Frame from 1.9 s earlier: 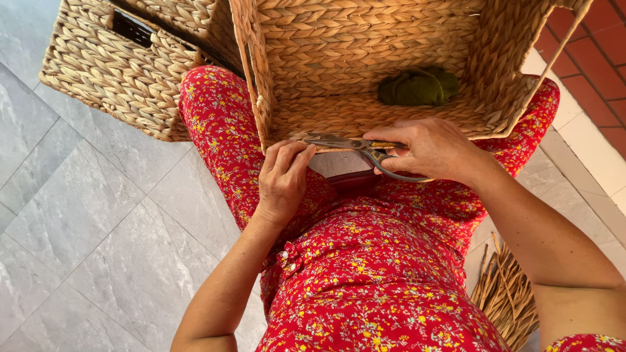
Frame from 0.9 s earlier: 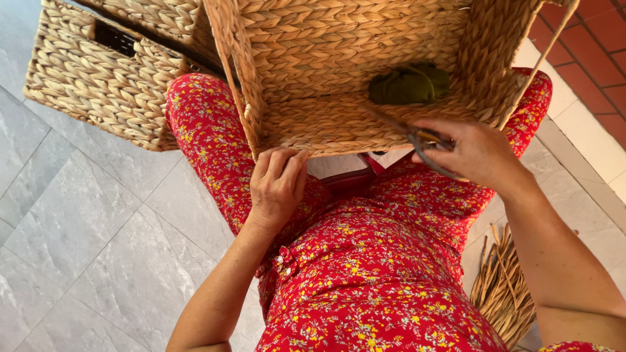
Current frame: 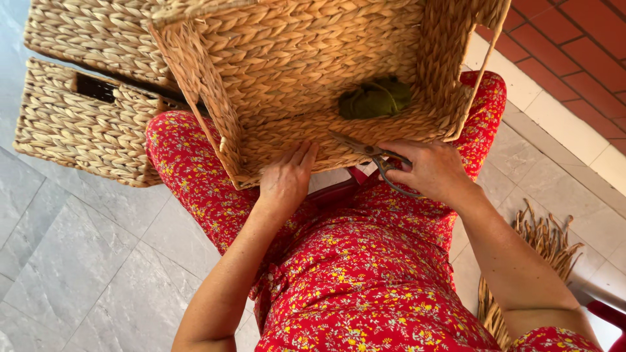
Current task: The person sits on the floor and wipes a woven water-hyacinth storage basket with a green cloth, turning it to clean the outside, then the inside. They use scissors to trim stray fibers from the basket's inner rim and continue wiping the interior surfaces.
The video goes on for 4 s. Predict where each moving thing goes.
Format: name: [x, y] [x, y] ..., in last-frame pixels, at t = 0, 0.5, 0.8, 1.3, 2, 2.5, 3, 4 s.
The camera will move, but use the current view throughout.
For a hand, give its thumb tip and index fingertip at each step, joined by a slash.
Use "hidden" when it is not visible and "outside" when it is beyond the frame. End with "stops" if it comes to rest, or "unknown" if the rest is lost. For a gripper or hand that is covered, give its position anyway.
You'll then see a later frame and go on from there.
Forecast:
large woven water-hyacinth basket: [328, 73] [336, 65] [341, 74] [346, 76] [349, 68] [338, 70] [341, 74] [335, 74]
metal scissors: [373, 153] [370, 150] outside outside hidden hidden hidden hidden
green cloth: [375, 100] [375, 100] [375, 100] [375, 100] [367, 105] [365, 104] [257, 137] [307, 143]
left hand: [302, 166]/[312, 142] [311, 162]/[316, 141] [322, 171]/[321, 144] [324, 170]/[324, 146] [318, 161]/[320, 140] [228, 116]/[209, 91] [219, 125]/[219, 100] [220, 127]/[225, 104]
right hand: [388, 175]/[383, 145] [389, 168]/[377, 137] [398, 8]/outside outside [363, 97]/[365, 81] [366, 110]/[371, 92] [263, 146]/[257, 128] [318, 153]/[316, 136]

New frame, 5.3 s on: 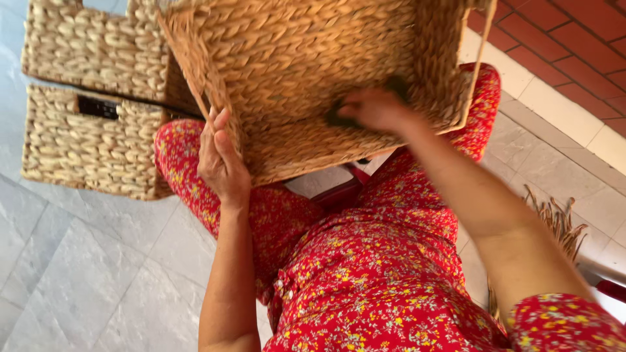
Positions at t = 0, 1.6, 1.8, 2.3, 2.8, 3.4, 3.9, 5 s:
large woven water-hyacinth basket: [328, 68] [308, 67] [328, 75] [357, 68] [365, 62] stops
green cloth: [357, 106] [372, 98] [365, 98] [317, 120] [307, 122] [386, 94] [270, 137] [292, 141]
left hand: [219, 131]/[225, 113] [207, 111]/[210, 97] [221, 114]/[226, 99] [236, 118]/[239, 105] stops
right hand: [339, 112]/[344, 101] [358, 102]/[357, 93] [320, 117]/[320, 109] [319, 123]/[317, 116] [301, 122]/[305, 111] [379, 98]/[380, 87] [265, 140]/[261, 131] [297, 146]/[291, 135]

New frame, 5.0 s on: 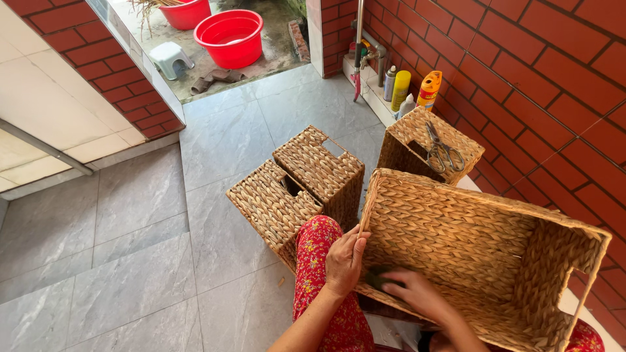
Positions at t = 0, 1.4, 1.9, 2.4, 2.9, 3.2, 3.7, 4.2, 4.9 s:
large woven water-hyacinth basket: [476, 259] [474, 259] [477, 259] [475, 257] [472, 255] [471, 256] [451, 255] [441, 255] [431, 250]
green cloth: [381, 280] [448, 288] [397, 269] [436, 283] [411, 279] [468, 302] [403, 292] [411, 281] [470, 297]
left hand: [363, 238]/[366, 233] [364, 237]/[367, 233] [363, 236]/[366, 232] [365, 236]/[368, 232] [365, 237]/[368, 233] [365, 236]/[367, 233] [352, 240]/[357, 235] [348, 238]/[353, 233] [351, 235]/[353, 229]
right hand: [382, 287]/[379, 277] [443, 288]/[444, 281] [395, 276]/[393, 268] [431, 284]/[431, 277] [408, 283]/[409, 275] [461, 295]/[463, 290] [405, 313]/[399, 299] [376, 280]/[375, 273] [440, 298]/[446, 296]

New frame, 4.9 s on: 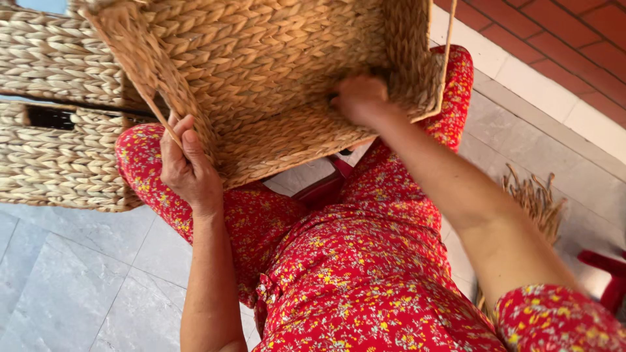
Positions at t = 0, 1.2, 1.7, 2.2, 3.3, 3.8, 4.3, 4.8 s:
large woven water-hyacinth basket: [289, 73] [273, 50] [273, 61] [258, 64] [271, 78] [277, 74] [273, 69] [270, 66]
green cloth: [357, 83] [430, 92] [374, 128] [295, 124] [281, 123] [307, 99] [312, 89] [280, 117]
left hand: [187, 129]/[186, 116] [105, 86]/[105, 61] unknown
right hand: [332, 105]/[337, 96] [466, 73]/[452, 62] [390, 114]/[379, 103] [295, 145]/[291, 131] [250, 154]/[243, 141] [280, 132]/[277, 114] [316, 104]/[313, 89] [291, 133]/[284, 120]

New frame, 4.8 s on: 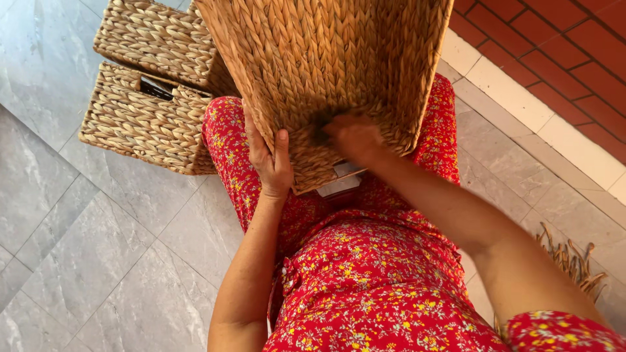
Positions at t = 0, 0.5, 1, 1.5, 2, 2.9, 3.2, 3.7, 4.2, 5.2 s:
large woven water-hyacinth basket: [333, 73] [328, 80] [339, 85] [342, 81] [336, 72] [326, 79] [326, 78] [324, 72] [364, 67] [365, 79]
green cloth: [326, 127] [322, 139] [357, 114] [363, 104] [316, 134] [440, 126] [415, 126] [412, 124] [440, 164] [339, 147]
left hand: [282, 130]/[244, 105] [281, 126]/[243, 101] [284, 125]/[247, 100] [287, 126]/[250, 100] [281, 114]/[243, 87] [267, 107]/[237, 83] [267, 108]/[237, 85] [273, 123]/[247, 102] [274, 74]/[266, 32] [260, 124]/[220, 95]
right hand: [332, 143]/[328, 131] [293, 163]/[296, 152] [339, 141]/[333, 129] [359, 120]/[356, 105] [321, 148]/[316, 131] [474, 109]/[469, 99] [408, 122]/[425, 99] [404, 119]/[427, 97] [440, 160]/[438, 137] [336, 158]/[336, 141]

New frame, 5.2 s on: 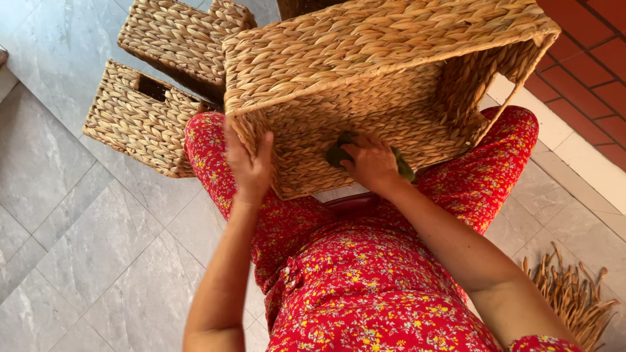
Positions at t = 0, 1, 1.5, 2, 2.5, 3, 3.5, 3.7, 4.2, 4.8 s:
large woven water-hyacinth basket: [377, 88] [377, 89] [367, 94] [362, 97] [361, 99] [352, 102] [355, 95] [356, 93] [359, 90] [351, 92]
green cloth: [347, 153] [348, 141] [408, 109] [296, 155] [383, 126] [383, 129] [300, 154] [342, 128] [332, 141] [403, 110]
left hand: [269, 127]/[233, 96] [268, 134]/[239, 112] [267, 136]/[237, 113] [263, 136]/[229, 113] [263, 133]/[231, 111] [258, 135]/[234, 113] [256, 130]/[229, 108] [257, 130]/[231, 109] [255, 125]/[229, 102] [256, 119]/[233, 98]
right hand: [344, 163]/[345, 146] [312, 160]/[310, 148] [404, 121]/[408, 105] [300, 173]/[296, 156] [358, 141]/[363, 131] [385, 147]/[389, 129] [286, 177]/[284, 162] [340, 145]/[339, 127] [297, 168]/[296, 158] [386, 135]/[388, 127]

